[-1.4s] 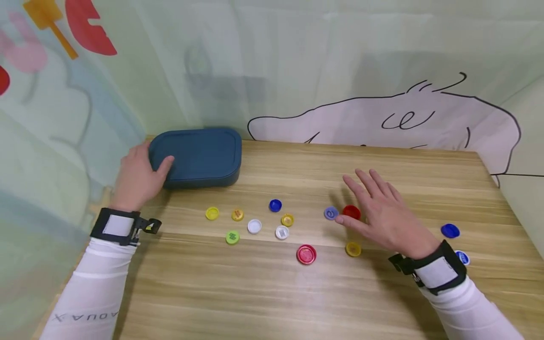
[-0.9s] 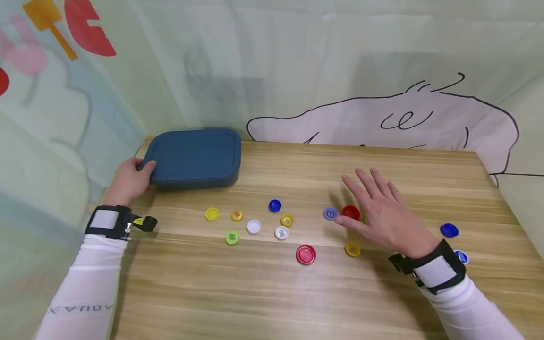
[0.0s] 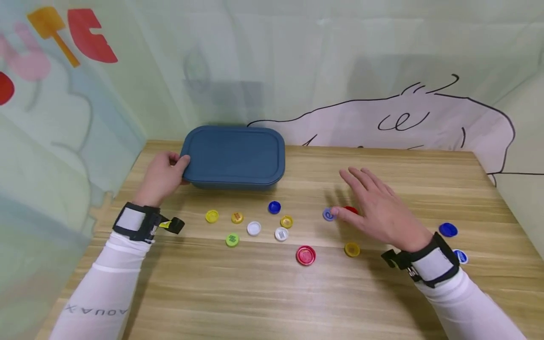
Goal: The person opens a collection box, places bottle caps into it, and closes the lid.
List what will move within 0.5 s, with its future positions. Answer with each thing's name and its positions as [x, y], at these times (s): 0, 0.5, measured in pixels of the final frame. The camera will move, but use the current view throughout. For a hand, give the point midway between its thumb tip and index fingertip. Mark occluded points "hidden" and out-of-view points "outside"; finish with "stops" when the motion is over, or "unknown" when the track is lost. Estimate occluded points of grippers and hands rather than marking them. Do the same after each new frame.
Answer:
dark blue plastic box: [233, 163] [287, 169]
dark blue box lid: [232, 155] [287, 162]
left hand: [192, 159] [241, 169]
right hand: [343, 191] [347, 168]

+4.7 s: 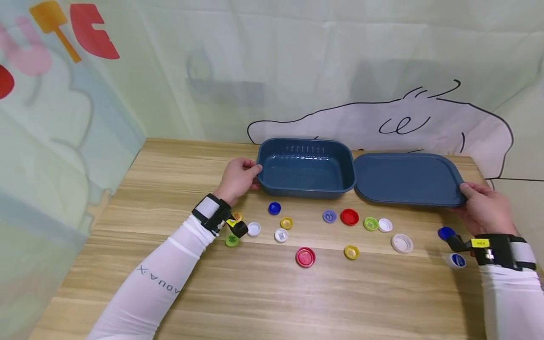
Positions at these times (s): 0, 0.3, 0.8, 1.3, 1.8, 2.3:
dark blue box lid: [409, 179] [404, 182] [401, 183] stops
right hand: [463, 182] [458, 187] [455, 191] [455, 191] [456, 190] [437, 177]

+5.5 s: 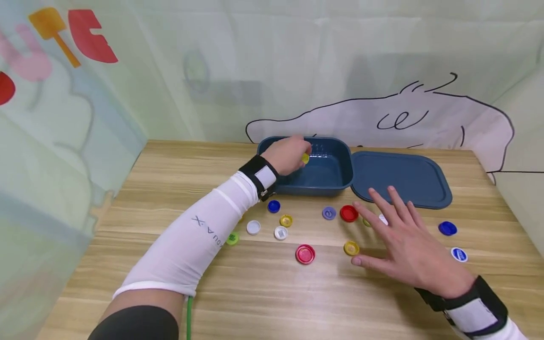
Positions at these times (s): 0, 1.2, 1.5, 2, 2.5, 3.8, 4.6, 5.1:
yellow bottle cap: [304, 159] [297, 171] stops
dark blue bottle cap: [447, 228] [447, 228] [447, 228] [447, 227] [440, 214] hidden [317, 184] [317, 184]
left hand: [313, 161] [281, 178] [252, 196] [232, 208] [233, 211] [234, 213] [242, 209] [246, 212]
right hand: [361, 230] [407, 212] [431, 215] [442, 225] [434, 214] [319, 172] [357, 178] [386, 196]

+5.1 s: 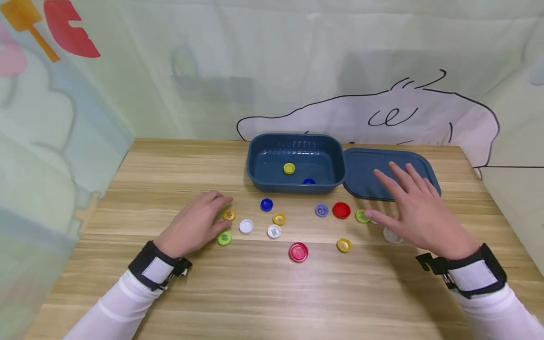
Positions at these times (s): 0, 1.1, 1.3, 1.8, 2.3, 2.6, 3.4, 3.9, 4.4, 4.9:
orange-yellow bottle cap: [229, 215] [229, 213] [230, 213] [237, 182] [265, 159] [271, 161] [269, 170] stops
large white bottle cap: [393, 233] [393, 233] [393, 233] [393, 233] [393, 233] [393, 233] [393, 233] [393, 233] [393, 234] [392, 213]
left hand: [238, 211] [240, 214] [240, 214] [247, 183] [274, 160] [280, 156] [265, 162] [241, 183] [232, 194] unknown

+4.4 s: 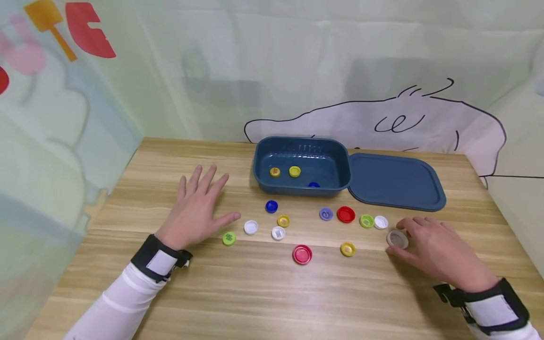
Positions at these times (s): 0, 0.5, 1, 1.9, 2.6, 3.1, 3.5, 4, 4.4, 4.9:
large white bottle cap: [397, 239] [397, 218] [351, 173] [309, 172] stops
white bottle cap with blue logo: hidden hidden hidden hidden hidden [450, 257] [451, 256] [449, 251] [421, 208] [354, 169]
right hand: [396, 240] [397, 220] [352, 176] [323, 164] [386, 192] [439, 237] [446, 256] [443, 252] [418, 214] [353, 174]

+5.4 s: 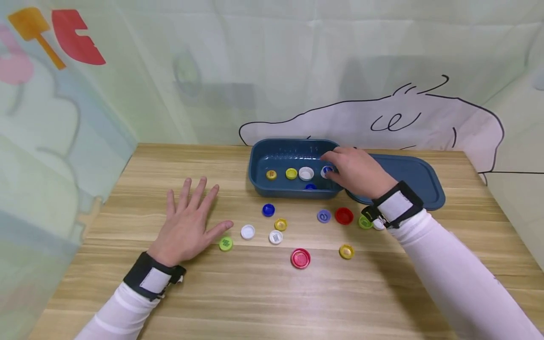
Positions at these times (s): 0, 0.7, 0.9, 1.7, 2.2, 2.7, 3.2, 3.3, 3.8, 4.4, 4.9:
small white bottle cap: [379, 225] [379, 225] [379, 225] [362, 190] [336, 161] [321, 155] [320, 166] stops
green bottle cap: [366, 222] [366, 222] [366, 222] [366, 222] [366, 222] [366, 222] [366, 222] [366, 222] [366, 222] [366, 221] [367, 209]
right hand: [329, 171] [369, 207] [377, 218] [365, 197] [338, 166] [325, 158] [334, 158] [340, 162] [365, 206] [366, 224] [366, 216]

